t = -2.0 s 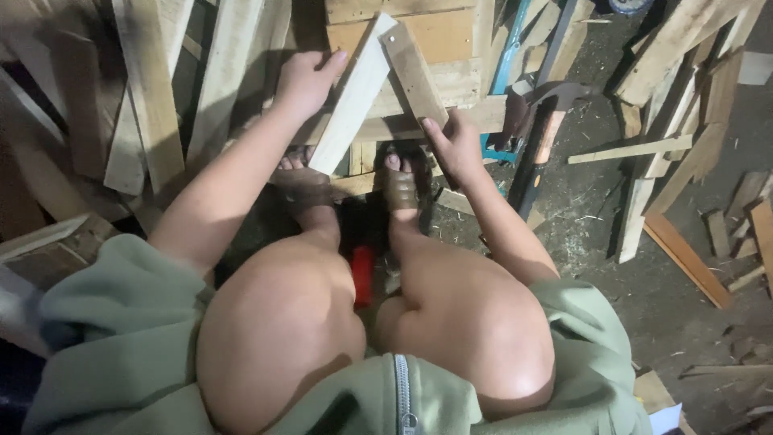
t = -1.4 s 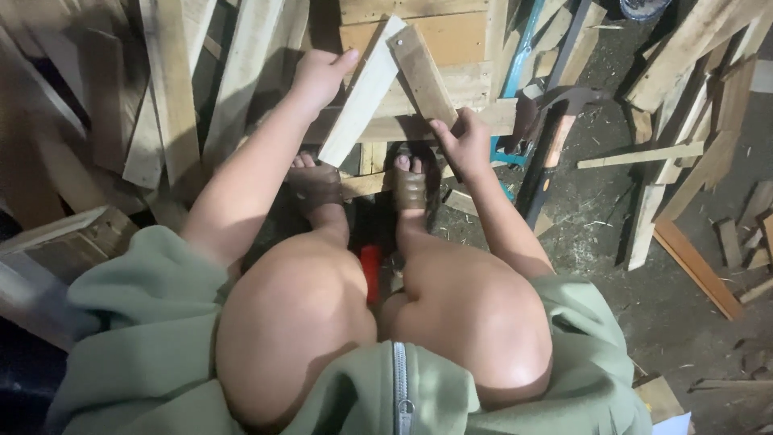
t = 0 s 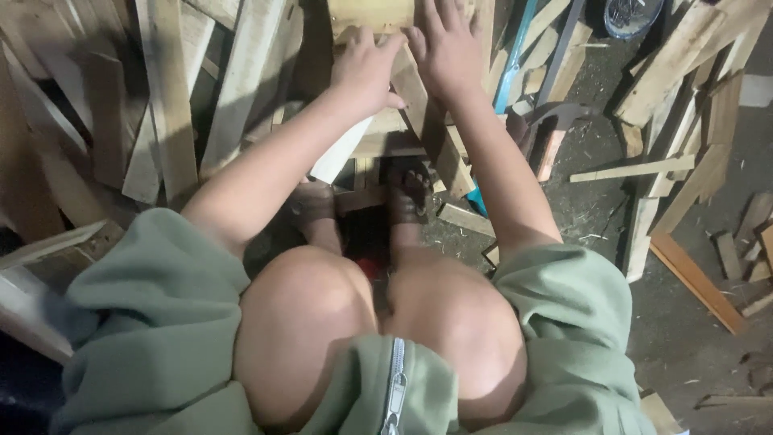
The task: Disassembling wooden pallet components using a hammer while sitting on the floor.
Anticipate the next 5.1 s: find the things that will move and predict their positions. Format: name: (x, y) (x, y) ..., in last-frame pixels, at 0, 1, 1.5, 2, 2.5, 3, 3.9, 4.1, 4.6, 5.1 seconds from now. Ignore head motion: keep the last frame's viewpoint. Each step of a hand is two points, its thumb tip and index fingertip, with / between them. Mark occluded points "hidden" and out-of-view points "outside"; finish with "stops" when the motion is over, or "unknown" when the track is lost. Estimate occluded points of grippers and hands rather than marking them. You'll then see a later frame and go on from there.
left hand: (404, 108)/(401, 39) (403, 92)/(403, 44) (389, 73)/(371, 45) (394, 86)/(365, 55) (386, 77)/(367, 59) (375, 70)/(373, 63) (380, 90)/(365, 50) (381, 90)/(362, 45) (389, 92)/(367, 44) (395, 92)/(371, 49)
right hand: (409, 28)/outside (414, 26)/outside (424, 38)/outside (387, 41)/(411, 49) (380, 30)/(416, 45) (373, 33)/(415, 32) (391, 24)/(413, 51) (393, 26)/(403, 53) (396, 27)/(401, 59) (388, 28)/(402, 54)

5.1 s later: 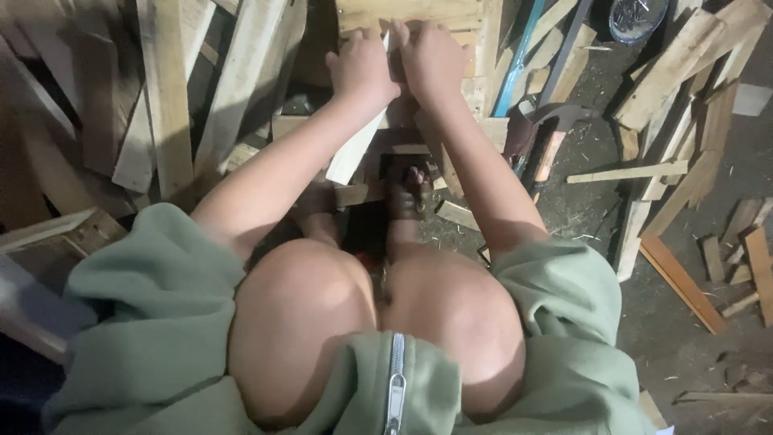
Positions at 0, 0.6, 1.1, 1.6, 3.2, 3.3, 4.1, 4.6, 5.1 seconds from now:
pale white wooden slat: (365, 118) (368, 110) (363, 103) (360, 100) (363, 108) (362, 109) (397, 124) (375, 94) (332, 82)
brown wooden slat with nails: (434, 126) (434, 121) (429, 127) (424, 125) (428, 108) (428, 109) (470, 84) (441, 89) (434, 80)
left hand: (398, 85)/(375, 39) (371, 137)/(342, 154) (349, 130)/(341, 141) (355, 125)/(337, 138) (359, 76)/(337, 105) (357, 76)/(340, 106) (351, 79)/(347, 91) (361, 140)/(366, 133) (311, 109)/(314, 110)
right hand: (394, 18)/(407, 45) (373, 16)/(409, 28) (373, 11)/(402, 40) (423, 19)/(430, 46) (398, 85)/(406, 58) (395, 85)/(403, 57) (479, 49)/(455, 31) (407, 84)/(434, 34) (427, 105)/(444, 60)

